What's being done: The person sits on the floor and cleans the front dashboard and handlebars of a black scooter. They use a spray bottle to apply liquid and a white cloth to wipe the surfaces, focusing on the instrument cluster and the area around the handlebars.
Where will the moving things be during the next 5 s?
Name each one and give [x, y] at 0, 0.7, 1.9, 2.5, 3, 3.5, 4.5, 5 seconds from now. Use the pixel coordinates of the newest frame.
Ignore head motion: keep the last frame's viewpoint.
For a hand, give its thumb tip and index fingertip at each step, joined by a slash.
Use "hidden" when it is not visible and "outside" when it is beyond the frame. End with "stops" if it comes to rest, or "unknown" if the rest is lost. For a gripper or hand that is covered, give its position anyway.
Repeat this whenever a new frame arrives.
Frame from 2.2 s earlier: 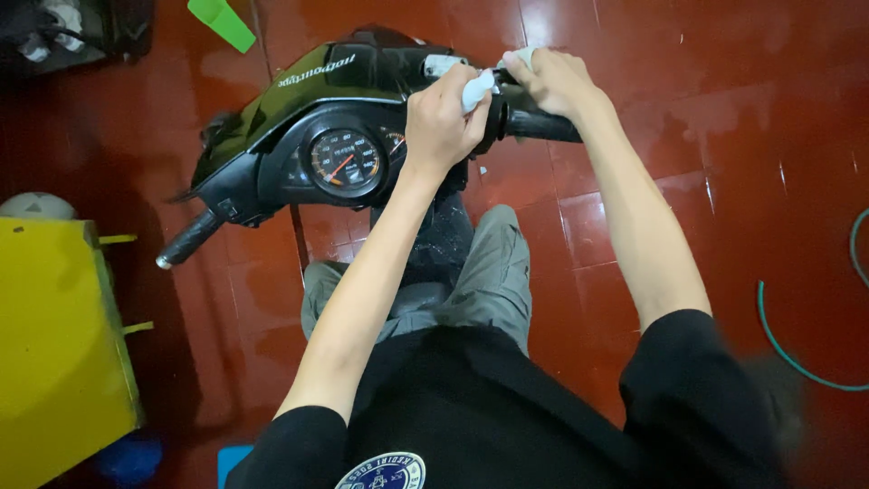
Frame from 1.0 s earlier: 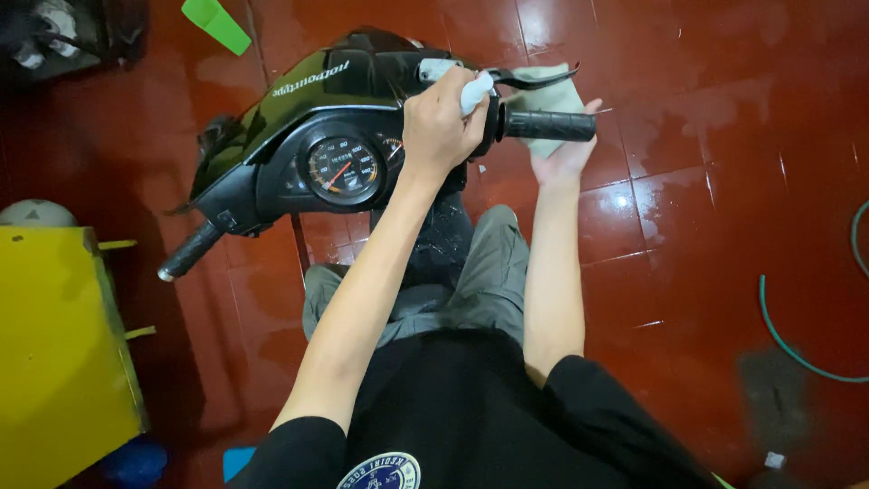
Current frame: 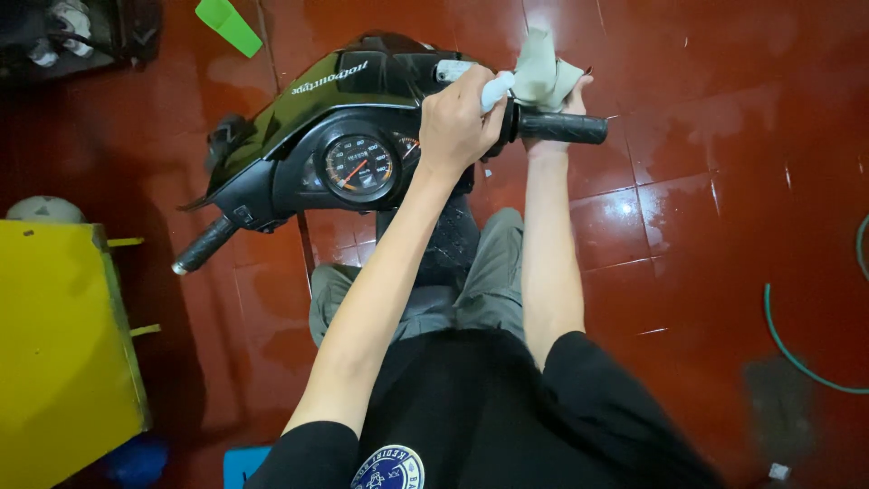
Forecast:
small white spray bottle: [494, 91] [462, 70] [165, 151] [114, 185] [134, 205] [151, 214] [164, 201] [107, 198]
white cloth: [543, 72] [520, 166] [406, 71] [406, 47] [214, 109] [198, 124] [204, 127] [230, 195]
black scooter handlebar with dashboard: [360, 153] [341, 150] [334, 161] [319, 181] [331, 152] [279, 179] [307, 154] [324, 163]
left hand: [498, 87]/[491, 81] [471, 100]/[458, 52] [184, 145]/[164, 135] [125, 182]/[120, 163] [146, 201]/[125, 196] [155, 209]/[132, 207] [181, 204]/[143, 193] [116, 188]/[109, 179]
right hand: [572, 75]/[550, 58] [546, 151]/[529, 138] [390, 89]/[423, 57] [432, 64]/[452, 44] [225, 153]/[254, 128] [201, 135]/[239, 113] [212, 138]/[248, 120] [272, 250]/[237, 217]

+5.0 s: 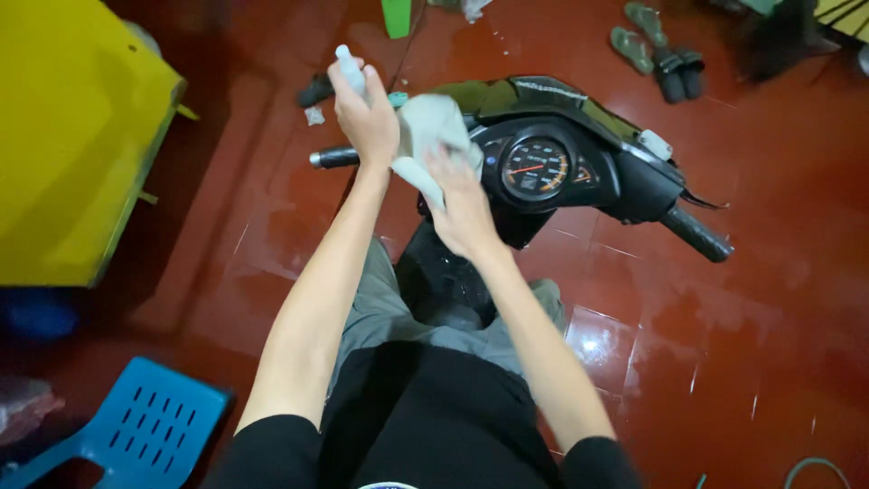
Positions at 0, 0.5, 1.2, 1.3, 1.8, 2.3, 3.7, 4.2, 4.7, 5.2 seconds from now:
small white spray bottle: [352, 73] [419, 53] [435, 53] [435, 53] [435, 55] [442, 54] [487, 51] [560, 77] stops
white cloth: [433, 133] [534, 243] [497, 69] [495, 74] [509, 59] [572, 76] [497, 257] [720, 212] [616, 110] [625, 114]
black scooter handlebar with dashboard: [535, 155] [524, 141] [520, 144] [521, 147] [523, 147] [525, 150] [544, 157] stops
left hand: [369, 71]/[363, 61] [437, 56]/[424, 40] [446, 61]/[434, 42] [446, 61]/[435, 41] [445, 61]/[435, 47] [452, 62]/[444, 50] [512, 59]/[499, 35] [573, 78]/[561, 59] stops
right hand: [428, 195]/[424, 152] [583, 249]/[569, 232] [504, 85]/[499, 69] [504, 86]/[498, 72] [514, 65]/[528, 69] [572, 88]/[590, 114] [546, 249]/[530, 237] [710, 242]/[739, 218] [603, 117]/[614, 110] [616, 116]/[638, 107]

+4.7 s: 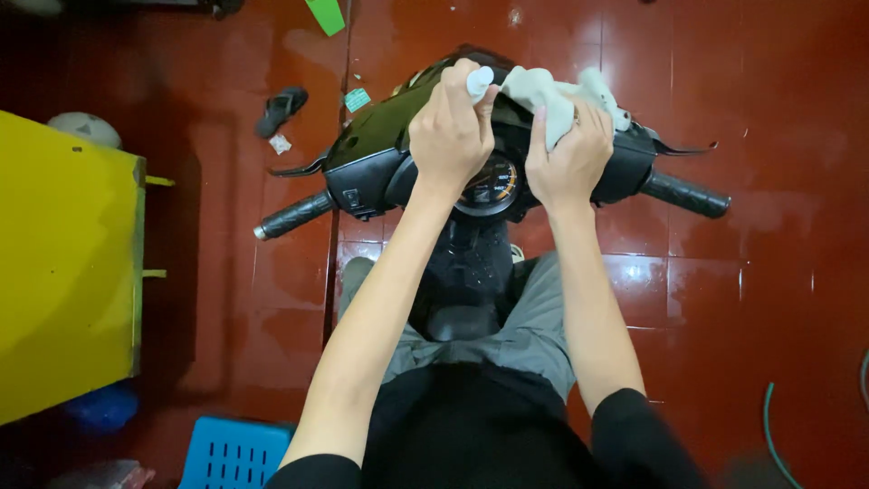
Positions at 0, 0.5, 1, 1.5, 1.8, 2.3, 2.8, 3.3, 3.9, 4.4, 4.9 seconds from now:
white cloth: [554, 98] [566, 98] [593, 136] [579, 95] [560, 77] [566, 82] [573, 69] [615, 22] [459, 56] [477, 66] hidden
right hand: [540, 111]/[553, 97] [555, 103]/[581, 84] [638, 137]/[639, 123] [571, 120]/[551, 103] [577, 98]/[577, 93] [565, 82]/[571, 91] [579, 80]/[577, 81] [612, 30]/[623, 63] [473, 68]/[486, 63] [478, 53]/[478, 59] unknown

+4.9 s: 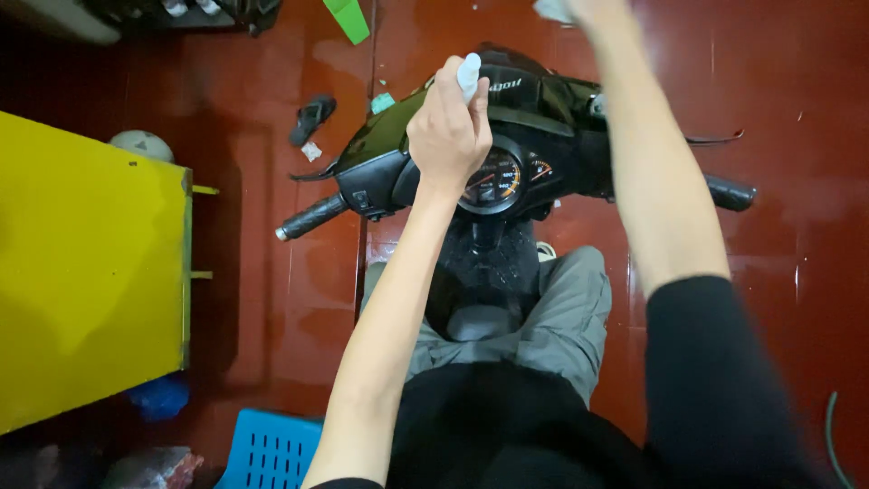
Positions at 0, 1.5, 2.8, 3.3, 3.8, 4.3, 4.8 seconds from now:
small white spray bottle: [467, 77] [467, 79] [310, 117] [314, 118] [320, 116] [317, 114] [305, 118]
white cloth: hidden [531, 236] [416, 220] [633, 224] [466, 153] [395, 313] [529, 155]
black scooter handlebar with dashboard: [490, 166] [488, 173] [473, 165] [474, 162] [469, 163] [472, 164] [456, 165]
left hand: [479, 79]/[460, 58] [482, 88]/[458, 65] [332, 118]/[317, 105] [337, 117]/[322, 103] [340, 121]/[320, 104] [337, 120]/[315, 101] [322, 119]/[309, 106]

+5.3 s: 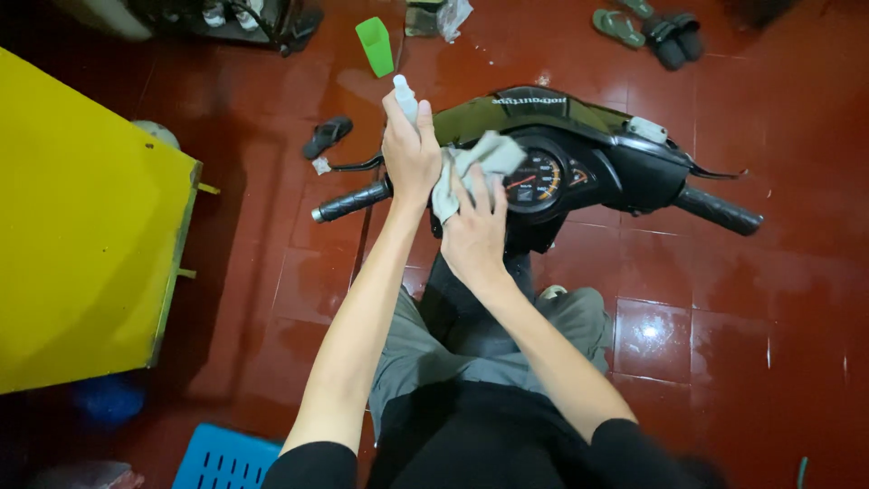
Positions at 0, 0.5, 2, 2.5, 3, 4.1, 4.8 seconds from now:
small white spray bottle: [406, 101] [406, 99] [371, 135] [380, 145] [377, 145] [376, 143] [372, 138]
white cloth: [475, 168] [507, 254] [551, 146] [454, 191] [547, 212] [557, 215] [466, 265]
left hand: [422, 105]/[407, 90] [423, 101]/[410, 89] [393, 133]/[385, 127] [397, 137]/[377, 120] [393, 124]/[394, 134] [388, 124]/[391, 136] [386, 126]/[387, 135]
right hand: [446, 212]/[441, 182] [537, 236]/[537, 223] [510, 182]/[526, 156] [417, 217]/[419, 205] [514, 240]/[527, 216] [546, 232]/[568, 207] [489, 264]/[482, 252]

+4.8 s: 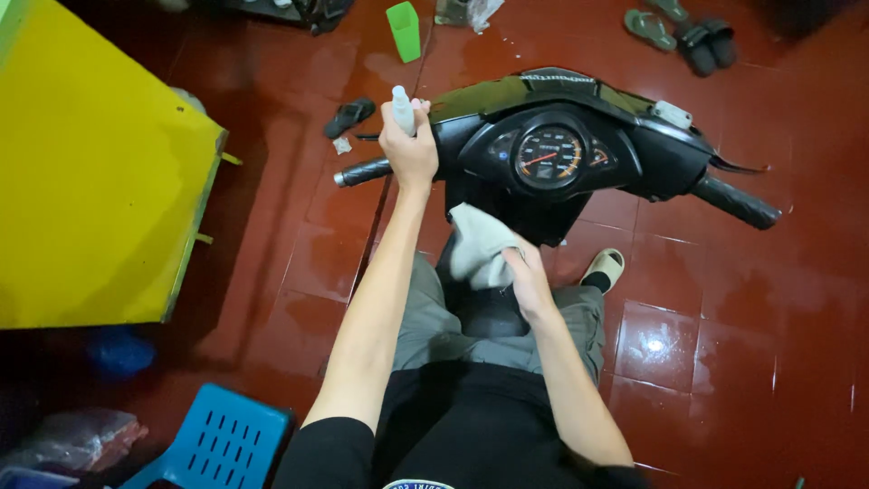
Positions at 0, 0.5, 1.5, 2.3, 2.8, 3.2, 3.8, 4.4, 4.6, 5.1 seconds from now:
small white spray bottle: [402, 111] [398, 110] [408, 100] [397, 81] [383, 85] stops
white cloth: [481, 247] [503, 144] [598, 153] [644, 94] [477, 90] [457, 98] [447, 105] stops
left hand: [416, 100]/[416, 109] [412, 96]/[414, 105] [427, 95]/[422, 102] [414, 84]/[408, 85] [400, 87]/[396, 95] [400, 91]/[395, 96] stops
right hand: [504, 248]/[498, 236] [459, 161]/[475, 127] [559, 199]/[568, 154] [602, 159]/[624, 103] [429, 121]/[442, 116] [430, 128]/[435, 103] [456, 105]/[452, 107] [466, 108]/[440, 81] [458, 108]/[454, 105] [461, 111]/[442, 98]

